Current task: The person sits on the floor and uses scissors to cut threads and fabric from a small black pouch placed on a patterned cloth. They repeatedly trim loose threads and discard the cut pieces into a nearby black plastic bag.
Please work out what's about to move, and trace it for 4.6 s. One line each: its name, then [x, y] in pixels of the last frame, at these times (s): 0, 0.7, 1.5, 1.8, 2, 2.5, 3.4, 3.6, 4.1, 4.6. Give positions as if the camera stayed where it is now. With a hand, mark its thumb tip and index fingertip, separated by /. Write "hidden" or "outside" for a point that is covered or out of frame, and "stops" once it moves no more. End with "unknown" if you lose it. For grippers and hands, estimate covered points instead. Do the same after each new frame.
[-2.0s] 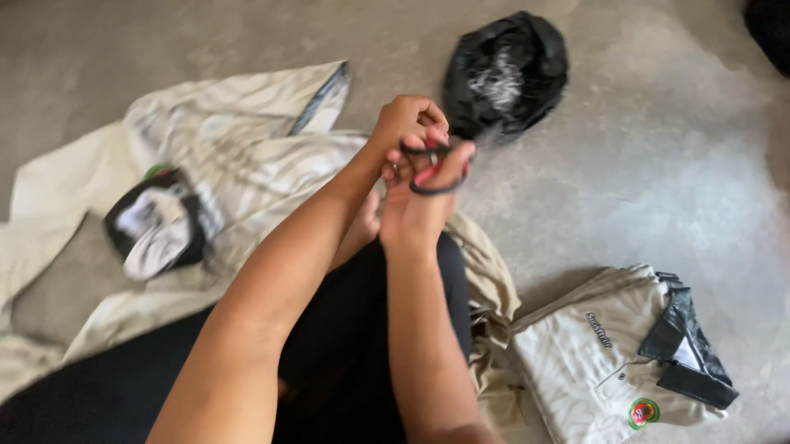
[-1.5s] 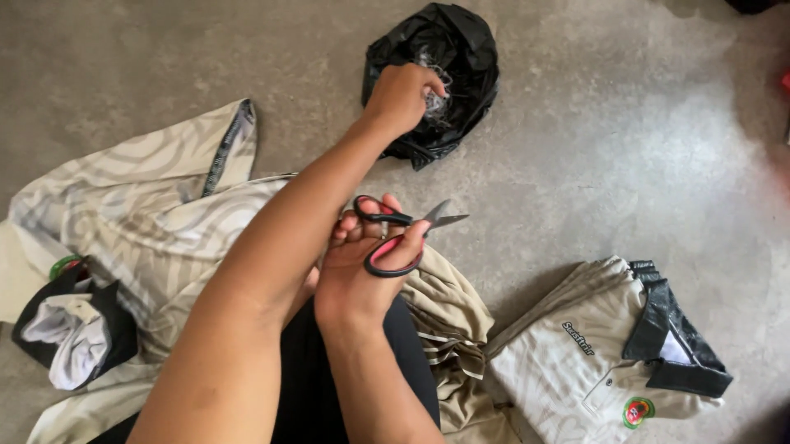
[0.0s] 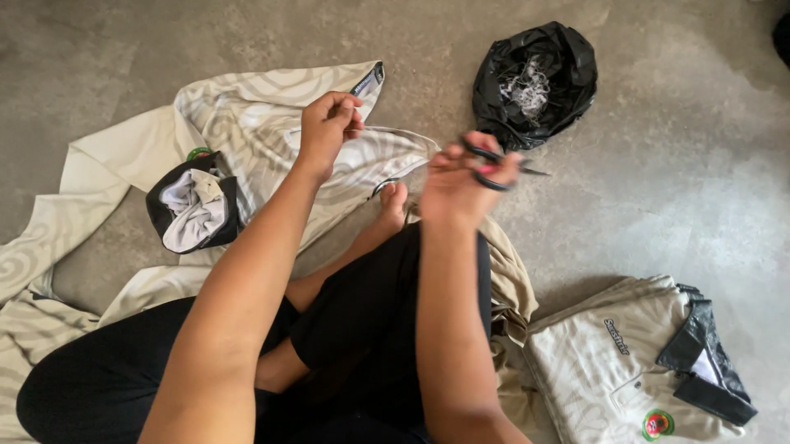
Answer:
red and black scissors: [501, 164] [488, 145] [306, 153] [263, 198] [245, 206] [250, 202] [247, 182] [249, 185] [257, 176] [237, 182]
cream patterned shirt with black pouch-like collar: [200, 203] [200, 203] [200, 203] [200, 203] [200, 203] [199, 206] [211, 201] [210, 203] [218, 201] [224, 204]
left hand: [347, 102]/[360, 105] [406, 126]/[402, 110] [182, 224]/[174, 216] [197, 248]/[183, 236] [222, 242]/[201, 226] [192, 262]/[180, 232] [165, 200]/[156, 184] [150, 190]/[142, 185] [183, 213]/[176, 213] [201, 213]/[195, 203]
right hand: [518, 152]/[488, 142] [503, 132]/[474, 125] [285, 180]/[293, 161] [257, 222]/[269, 205] [236, 234]/[249, 218] [249, 230]/[249, 207] [217, 204]/[238, 185] [225, 199]/[240, 178] [227, 198]/[246, 179] [217, 216]/[224, 191]

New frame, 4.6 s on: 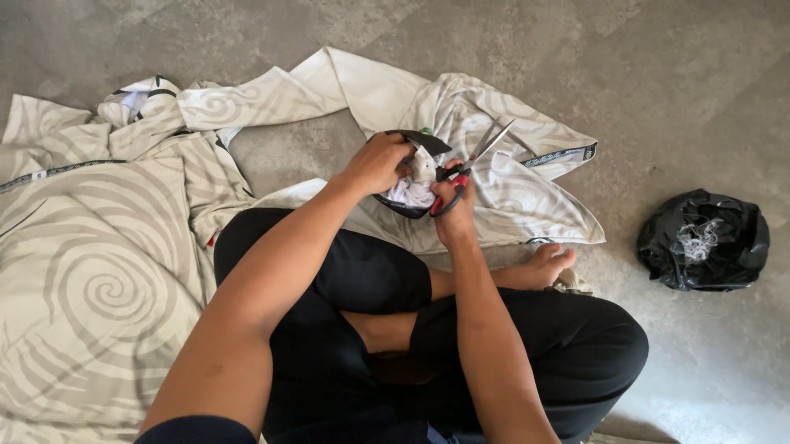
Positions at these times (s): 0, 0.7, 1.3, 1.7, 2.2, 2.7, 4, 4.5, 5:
red and black scissors: [465, 169] [462, 166] [473, 169] [476, 171] [477, 173] [477, 174] [475, 173] [478, 166] [412, 206]
left hand: [411, 171]/[410, 160] [403, 168]/[413, 158] [411, 150]/[411, 144] [414, 155]/[411, 149] [398, 146]/[401, 141] [394, 142]/[394, 142] [403, 160]/[405, 156] [394, 151]/[396, 150] [389, 154]/[391, 152]
right hand: [429, 184]/[446, 168] [433, 169]/[459, 159] [445, 170]/[467, 164] [449, 169]/[469, 167] [449, 171]/[467, 169] [448, 172]/[467, 170] [448, 176]/[468, 170] [456, 175]/[482, 169] [400, 214]/[397, 226]

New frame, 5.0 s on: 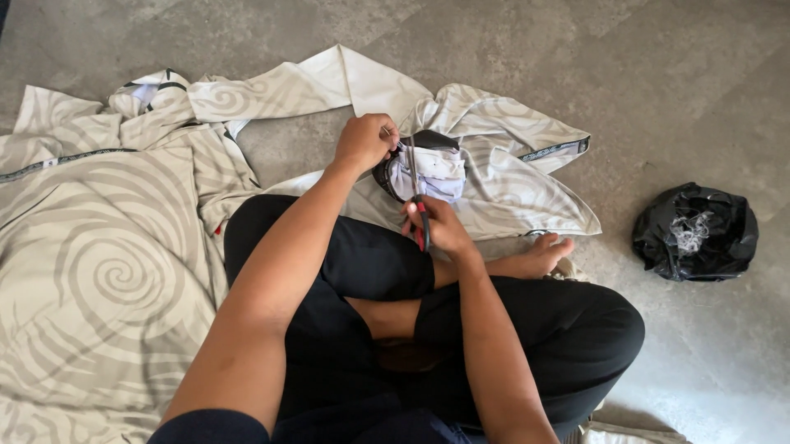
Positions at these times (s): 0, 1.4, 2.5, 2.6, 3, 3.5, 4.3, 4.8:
red and black scissors: [417, 194] [419, 185] [422, 182] [422, 182] [422, 182] [426, 182] [423, 183] [428, 178]
right hand: [406, 201]/[403, 214] [421, 185]/[402, 204] [433, 177]/[404, 200] [431, 178]/[405, 200] [431, 177]/[406, 201] [438, 179]/[408, 200] [432, 179]/[407, 202] [436, 175]/[413, 196]

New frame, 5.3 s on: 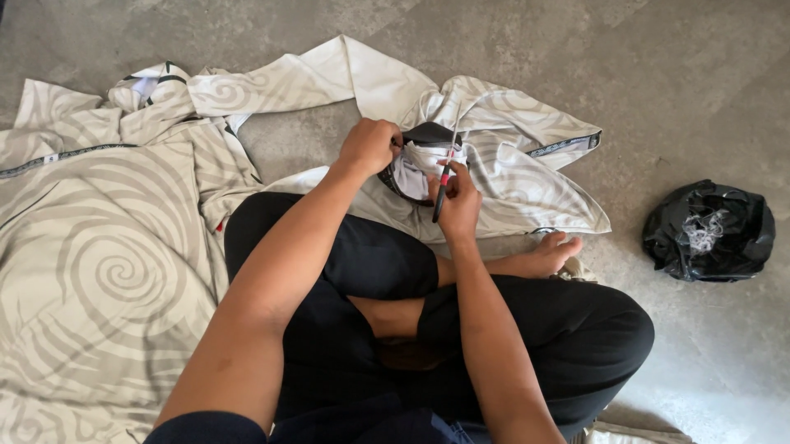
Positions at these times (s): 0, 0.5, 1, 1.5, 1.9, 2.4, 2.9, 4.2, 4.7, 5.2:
red and black scissors: [447, 166] [447, 164] [432, 177] [432, 180] [437, 174] [442, 171] [443, 169] [432, 181] [428, 195] [418, 186]
left hand: [398, 150]/[399, 148] [398, 155]/[396, 155] [402, 141]/[405, 140] [406, 128]/[409, 127] [412, 135]/[414, 135] [413, 141]/[413, 142] [408, 138]/[407, 140] [400, 146]/[399, 145] [395, 140]/[394, 141] [392, 143]/[394, 144]
right hand: [431, 180]/[439, 167] [428, 172]/[432, 160] [422, 181]/[415, 192] [440, 183]/[416, 201] [450, 171]/[421, 191] [461, 170]/[425, 188] [465, 168]/[427, 185] [443, 178]/[416, 197] [426, 192]/[419, 216] [415, 187]/[410, 210]

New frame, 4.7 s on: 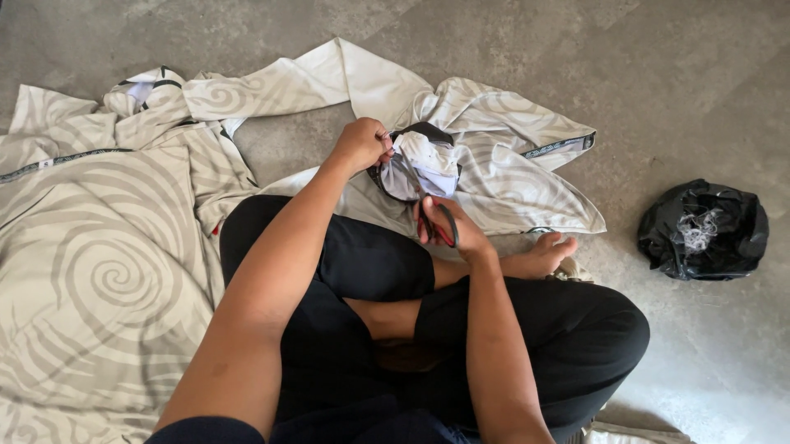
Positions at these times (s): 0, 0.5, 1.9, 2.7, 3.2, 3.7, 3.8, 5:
red and black scissors: [423, 197] [413, 189] [421, 185] [415, 189] [416, 189] [417, 190] [417, 190] [424, 179]
left hand: [391, 143]/[390, 144] [388, 146]/[389, 147] [389, 162]/[393, 162] [384, 153]/[387, 152] [384, 150]/[386, 150] [384, 149]/[385, 149] [384, 147]/[384, 148] [378, 145]/[379, 145]
right hand: [421, 194]/[415, 219] [410, 190]/[405, 212] [421, 184]/[407, 207] [414, 191]/[410, 216] [411, 195]/[411, 215] [412, 198]/[412, 215] [410, 201]/[412, 216] [430, 180]/[412, 204]

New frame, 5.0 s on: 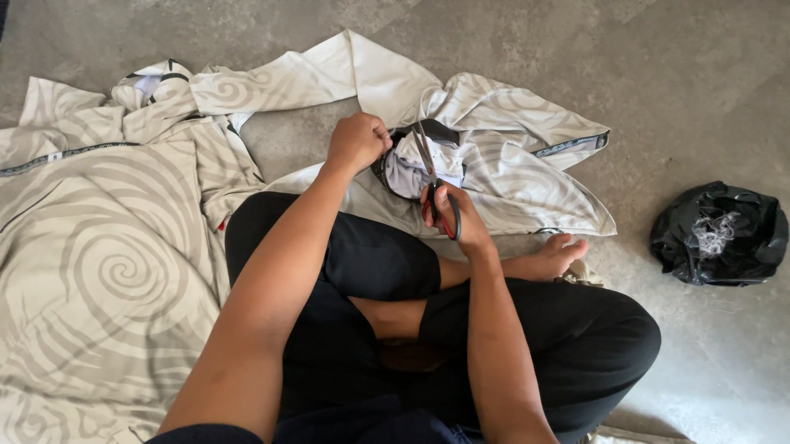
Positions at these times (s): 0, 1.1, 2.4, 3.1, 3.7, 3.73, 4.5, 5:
red and black scissors: [433, 180] [414, 199] [416, 193] [416, 191] [414, 191] [415, 191] [424, 184] [466, 180]
left hand: [386, 143]/[388, 144] [393, 151]/[393, 147] [389, 145]/[388, 145] [388, 143]/[388, 144] [385, 141]/[386, 140] [384, 141]/[386, 140] [380, 133]/[383, 133] [396, 120]/[397, 122]
right hand: [440, 182]/[420, 205] [409, 201]/[406, 221] [414, 194]/[411, 217] [418, 191]/[411, 215] [423, 184]/[404, 220] [423, 185]/[405, 220] [442, 183]/[407, 210] [464, 178]/[443, 191]

